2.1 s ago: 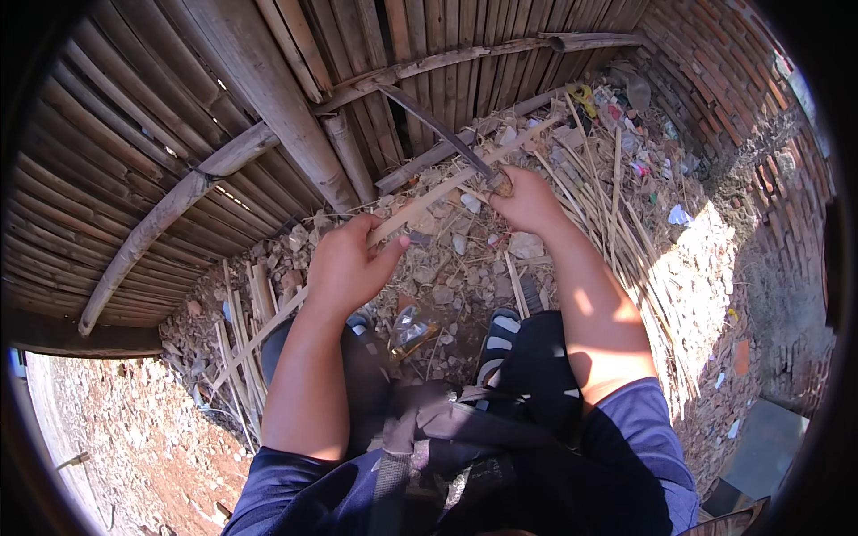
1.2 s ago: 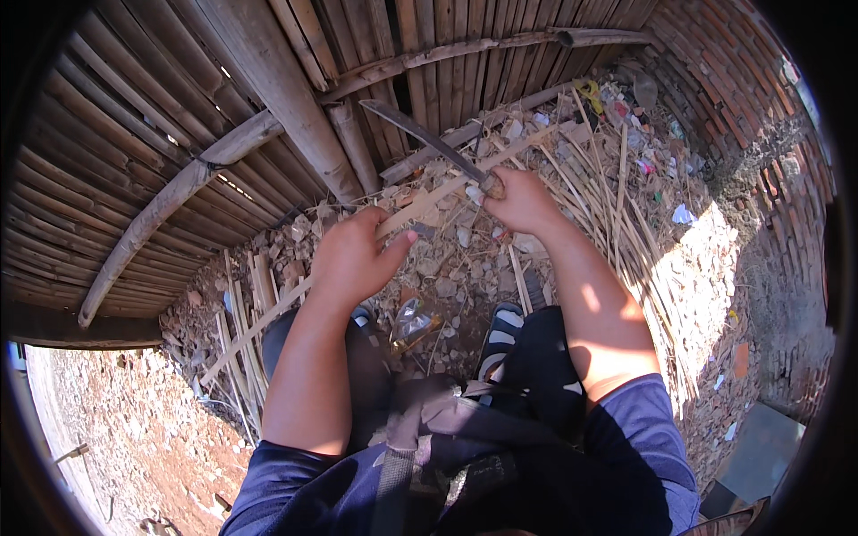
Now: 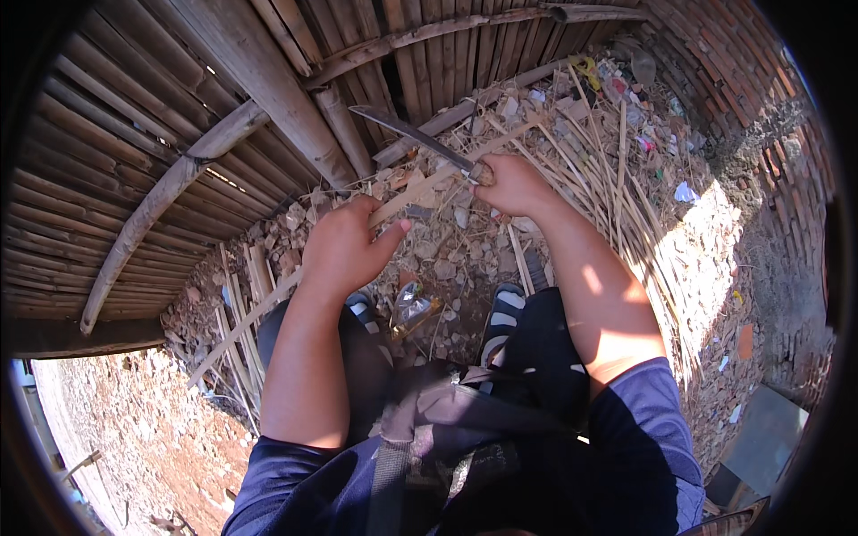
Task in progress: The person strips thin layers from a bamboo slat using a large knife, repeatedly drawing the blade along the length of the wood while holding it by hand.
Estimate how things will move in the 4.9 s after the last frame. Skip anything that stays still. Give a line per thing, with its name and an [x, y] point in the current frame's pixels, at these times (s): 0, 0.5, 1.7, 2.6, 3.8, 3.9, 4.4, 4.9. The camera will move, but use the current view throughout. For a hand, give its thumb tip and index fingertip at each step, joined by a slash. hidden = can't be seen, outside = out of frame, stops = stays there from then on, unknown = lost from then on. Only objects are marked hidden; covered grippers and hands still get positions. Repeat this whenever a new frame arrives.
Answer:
large knife: [429, 142] [428, 154] [430, 167] [402, 151] [391, 158] [398, 149] [402, 143] [424, 124]
long bamboo slat: [382, 213] [381, 218] [383, 223] [382, 202] stops
left hand: [404, 225]/[375, 213] [407, 227]/[375, 226] [411, 236]/[378, 233] [392, 212]/[368, 208] [397, 211]/[374, 201] stops
right hand: [475, 191]/[479, 166] [475, 198]/[478, 176] [472, 207]/[478, 186] [468, 188]/[477, 164] [467, 191]/[474, 171] [470, 190]/[476, 169] [467, 188]/[474, 166] [479, 180]/[488, 162]

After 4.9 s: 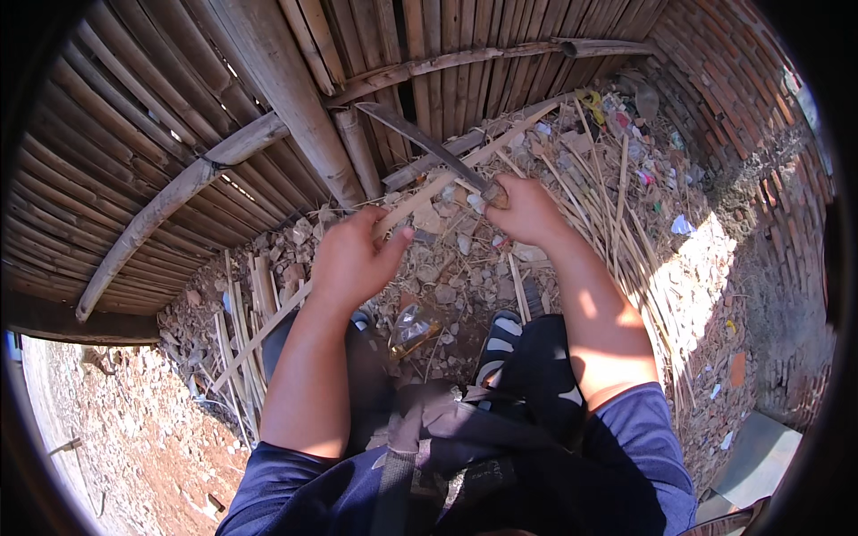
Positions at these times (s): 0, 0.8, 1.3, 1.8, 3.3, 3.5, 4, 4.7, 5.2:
large knife: [437, 151] [419, 171] [420, 174] [420, 177] [454, 142] [404, 186] [412, 175] [403, 187] [409, 179]
right hand: [486, 209]/[495, 192] [470, 218]/[483, 202] [470, 219]/[480, 205] [470, 222]/[479, 202] [489, 205]/[493, 185] [477, 225]/[480, 200] [476, 222]/[478, 197] [475, 222]/[476, 203] [473, 224]/[477, 205]

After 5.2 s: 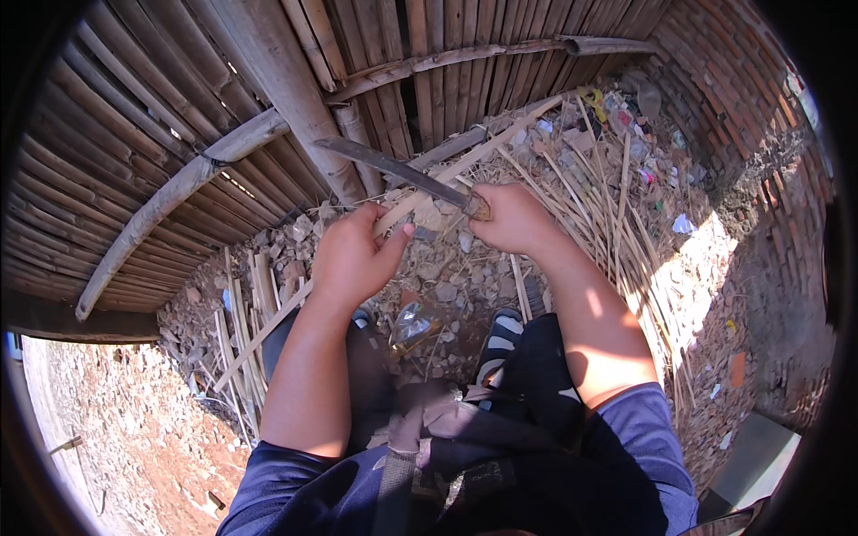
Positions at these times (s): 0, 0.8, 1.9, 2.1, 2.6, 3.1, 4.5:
large knife: [410, 176] [408, 183] [426, 165] [425, 168] [424, 174] [425, 180] [441, 156]

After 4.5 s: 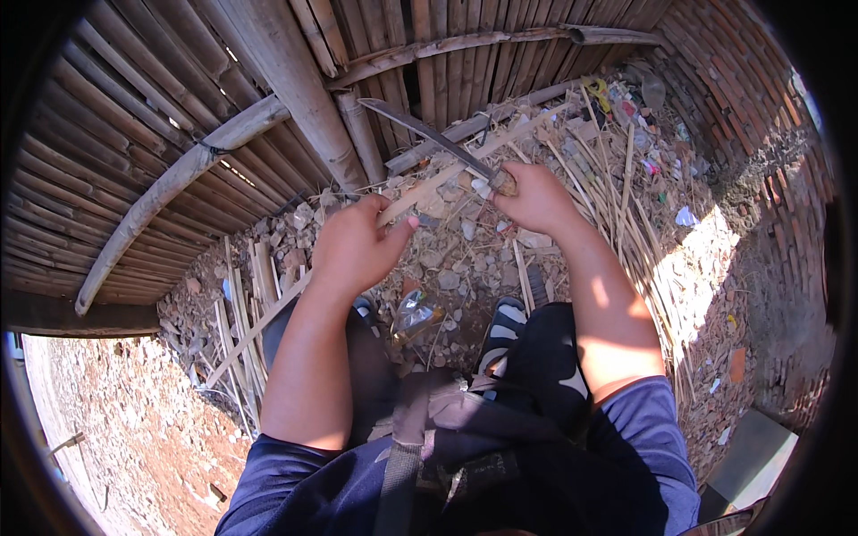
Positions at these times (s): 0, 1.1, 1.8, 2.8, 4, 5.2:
large knife: [444, 142] [423, 148] [417, 155] [434, 152] [433, 159] [432, 169]
left hand: [413, 223]/[383, 210] [418, 223]/[391, 214] [418, 225]/[394, 214] [418, 230]/[391, 216] [421, 234]/[393, 220] [423, 239]/[393, 225]
right hand: [493, 202]/[497, 182] [481, 203]/[481, 179] [474, 202]/[477, 179] [479, 202]/[488, 183] [479, 208]/[486, 186] [478, 216]/[484, 193]

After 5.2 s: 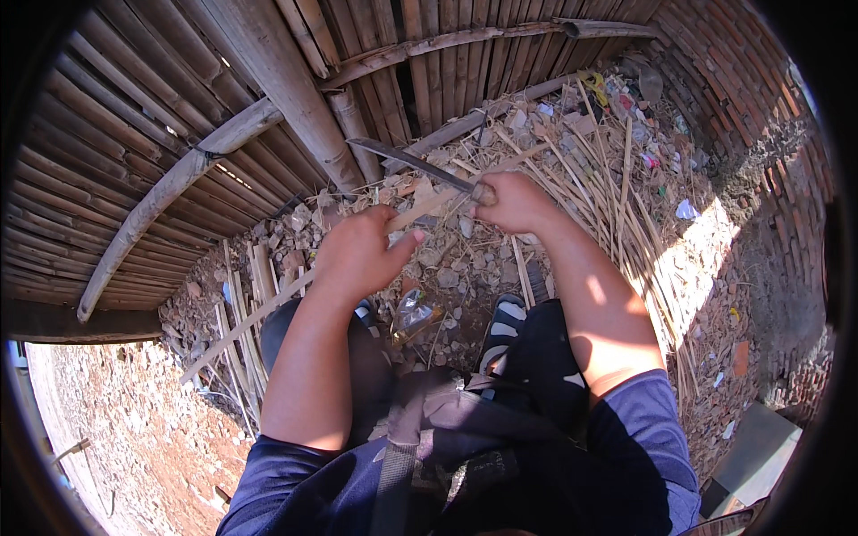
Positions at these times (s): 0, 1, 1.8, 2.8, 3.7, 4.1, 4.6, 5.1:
large knife: [428, 167] [437, 140] [427, 153] [425, 163] [423, 183] [422, 188] [420, 192] [421, 195]
long bamboo slat: [393, 225] [393, 214] [390, 220] [391, 222] [363, 243] [359, 247] [358, 252] [355, 253]
left hand: [419, 238]/[389, 224] [411, 226]/[385, 212] [413, 229]/[388, 216] [416, 233]/[389, 221] [415, 246]/[390, 227] [418, 250]/[392, 230] [419, 255]/[393, 231] [420, 257]/[395, 232]
right hand: [475, 213]/[481, 189] [479, 196]/[489, 180] [478, 202]/[488, 183] [474, 209]/[484, 187] [473, 222]/[480, 200] [471, 225]/[478, 203] stops

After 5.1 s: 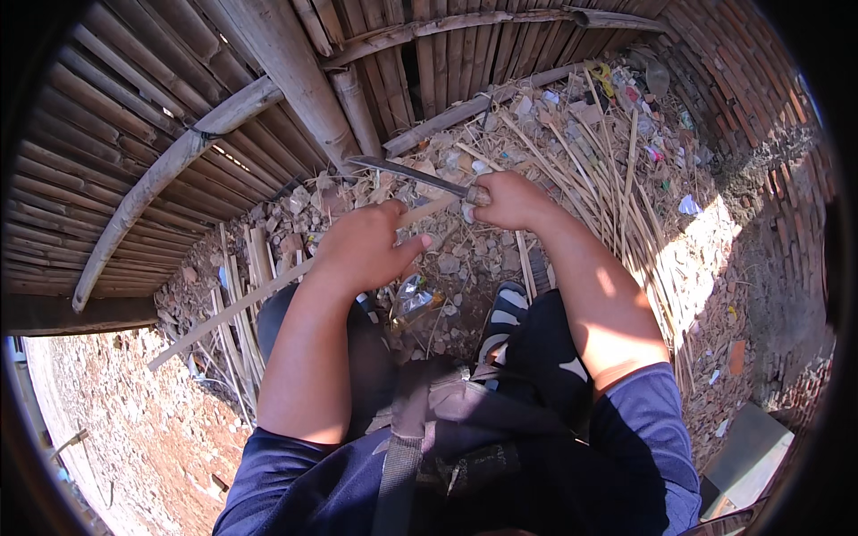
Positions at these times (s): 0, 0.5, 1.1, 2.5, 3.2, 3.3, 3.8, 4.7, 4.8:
large knife: [425, 178] [423, 186] [419, 194] [437, 124] [401, 152] [465, 102] [450, 101] [415, 132] [389, 166]
long bamboo slat: [357, 237] [352, 245] [346, 255] [396, 179] [401, 188] [405, 180] [401, 176] [397, 178] [391, 185]
left hand: [424, 242]/[398, 216] [426, 246]/[396, 223] [426, 251]/[400, 220] [388, 194]/[372, 196] [395, 198]/[380, 202] [398, 197]/[383, 198] [393, 194]/[380, 194] [402, 198]/[381, 196] [402, 200]/[381, 197]
right hand: [475, 215]/[481, 193] [477, 220]/[480, 201] [473, 227]/[475, 207] [488, 182]/[496, 166] [472, 194]/[474, 168] [494, 170]/[502, 154] [490, 175]/[497, 154] [473, 191]/[476, 168] [468, 200]/[470, 177]

